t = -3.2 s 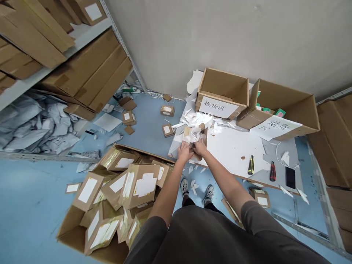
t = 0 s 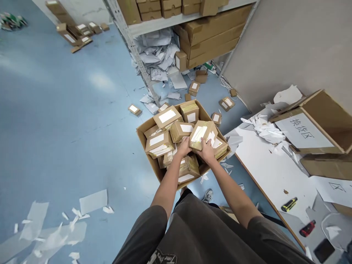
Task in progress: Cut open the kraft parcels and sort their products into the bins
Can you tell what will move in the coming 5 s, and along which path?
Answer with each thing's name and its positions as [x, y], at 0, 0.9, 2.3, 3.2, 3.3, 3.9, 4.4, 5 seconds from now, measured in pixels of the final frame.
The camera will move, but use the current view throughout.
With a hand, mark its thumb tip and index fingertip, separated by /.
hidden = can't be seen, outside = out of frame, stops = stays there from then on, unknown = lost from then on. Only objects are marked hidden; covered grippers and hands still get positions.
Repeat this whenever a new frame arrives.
taped kraft parcel with white labels: [202, 136] [280, 158] [283, 161] [280, 164] [280, 164] [286, 164] [290, 159] [274, 161]
left hand: [192, 149]/[192, 137] [269, 168]/[279, 162] [280, 168]/[286, 157] [278, 170]/[281, 160] [270, 176]/[277, 165] [298, 157]/[297, 151] [286, 162]/[294, 157] [280, 158]/[281, 152]
right hand: [197, 150]/[202, 139] [273, 174]/[282, 167] [282, 174]/[290, 167] [284, 177]/[289, 171] [276, 181]/[283, 173] [306, 169]/[308, 164] [293, 172]/[298, 165] [286, 163]/[286, 157]

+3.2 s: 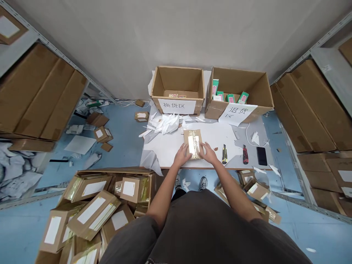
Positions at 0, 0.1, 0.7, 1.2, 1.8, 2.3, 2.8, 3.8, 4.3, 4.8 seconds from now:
taped kraft parcel with white labels: [193, 143] [194, 143] [193, 142] [193, 135] [190, 145] [189, 143] [189, 144] stops
yellow and black utility knife: [224, 154] [224, 154] [224, 154] [224, 154] [224, 154] [224, 154] [225, 151] [186, 140] hidden hidden
left hand: [191, 154]/[188, 144] [193, 163]/[190, 149] [188, 136]/[186, 130] [188, 145]/[189, 135] [186, 144]/[184, 136] [191, 155]/[189, 141] [195, 160]/[190, 144] [187, 151]/[179, 136] stops
right hand: [200, 153]/[200, 143] [200, 161]/[199, 148] [200, 137]/[200, 130] [199, 145]/[198, 136] [193, 141]/[191, 135] [223, 145]/[224, 137] [223, 153]/[226, 150] [187, 142]/[185, 134] unknown

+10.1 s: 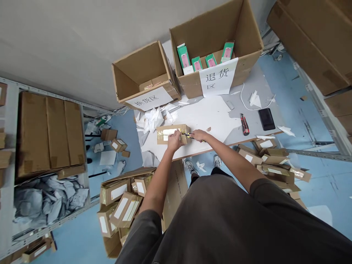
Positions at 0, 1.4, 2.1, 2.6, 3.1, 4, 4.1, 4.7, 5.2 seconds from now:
taped kraft parcel with white labels: [173, 134] [172, 136] [172, 135] [172, 136] [169, 143] [170, 141] [168, 142] [161, 142] [162, 145]
yellow and black utility knife: [190, 136] [196, 133] [195, 134] [196, 131] [187, 141] [182, 139] [181, 139] [176, 128] [178, 128]
left hand: [183, 145]/[182, 134] [181, 134]/[181, 125] [181, 134]/[180, 126] [182, 135]/[181, 127] [178, 147]/[175, 132] [167, 145]/[162, 145] [167, 147]/[160, 145] [166, 153]/[164, 142] [174, 152]/[172, 142]
right hand: [188, 135]/[193, 140] [194, 135]/[194, 132] [193, 136]/[193, 133] [196, 133]/[196, 129] [181, 144]/[187, 143] unknown

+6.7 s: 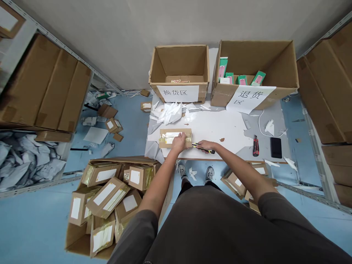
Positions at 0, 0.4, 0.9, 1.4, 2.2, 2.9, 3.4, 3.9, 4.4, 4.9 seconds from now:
taped kraft parcel with white labels: [175, 139] [176, 138] [176, 140] [176, 140] [175, 140] [179, 140] [180, 139] [188, 139] [183, 140] [184, 139]
yellow and black utility knife: [201, 147] [202, 141] [199, 138] [199, 138] [214, 135] [224, 145] stops
left hand: [187, 149]/[186, 135] [185, 140]/[185, 130] [186, 140]/[184, 131] [185, 137]/[185, 133] [185, 138]/[184, 133] [180, 147]/[177, 131] [180, 152]/[174, 140] [180, 145]/[183, 145] unknown
right hand: [193, 148]/[200, 148] [201, 140]/[203, 145] [198, 140]/[197, 138] [196, 140]/[197, 137] [212, 134]/[212, 135] [205, 144]/[207, 139] [190, 143]/[194, 132] [191, 150]/[196, 140] [188, 158]/[182, 150] [221, 142]/[223, 143]

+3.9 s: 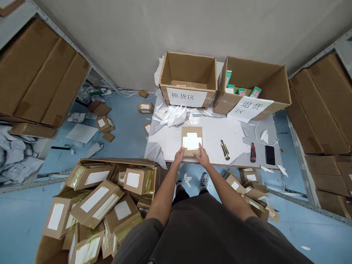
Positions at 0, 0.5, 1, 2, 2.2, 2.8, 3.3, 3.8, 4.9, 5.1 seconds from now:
yellow and black utility knife: [225, 150] [225, 150] [224, 150] [192, 142] [203, 152] [213, 155] [208, 151] stops
right hand: [195, 153]/[200, 143] [192, 160]/[187, 152] [222, 147]/[223, 148] [194, 147]/[195, 142] [206, 156]/[204, 152] [212, 155]/[211, 156] [209, 150]/[208, 152] [209, 151]/[208, 155] stops

